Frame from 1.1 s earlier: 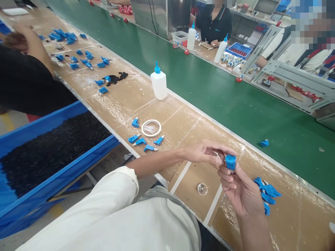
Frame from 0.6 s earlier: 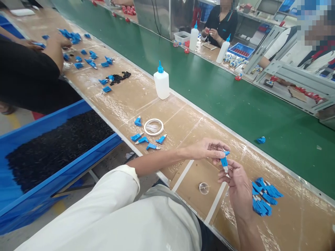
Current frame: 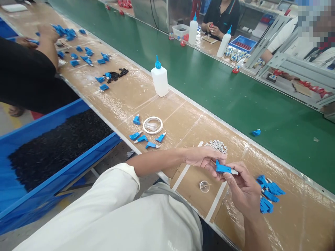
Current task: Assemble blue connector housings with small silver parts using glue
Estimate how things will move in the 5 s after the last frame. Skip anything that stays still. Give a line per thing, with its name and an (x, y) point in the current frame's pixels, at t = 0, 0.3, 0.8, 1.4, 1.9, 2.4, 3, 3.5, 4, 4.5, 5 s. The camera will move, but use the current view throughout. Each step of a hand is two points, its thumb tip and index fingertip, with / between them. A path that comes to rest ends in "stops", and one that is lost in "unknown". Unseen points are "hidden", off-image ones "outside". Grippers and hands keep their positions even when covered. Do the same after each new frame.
blue connector housing: (224, 169) (218, 164) (214, 148) (210, 141) (209, 145) (208, 145) (215, 163) (215, 169) (215, 169) (214, 169) (212, 164)
blue connector housing: (256, 132) (256, 132) (259, 152) (261, 169) stops
thin glue applicator stick: hidden hidden hidden hidden hidden (210, 188) (228, 188) (230, 173) (226, 171) (225, 170) (228, 184)
left hand: (228, 160)/(222, 165) (219, 162)/(218, 161) (214, 147)/(213, 146) (210, 140)/(213, 139) (209, 145)/(212, 144) (209, 143)/(213, 142) (215, 161)/(218, 162) (216, 167)/(218, 169) (216, 167)/(218, 170) (215, 167)/(218, 170) (214, 162)/(216, 167)
right hand: (225, 173)/(222, 167) (234, 161)/(237, 148) unknown

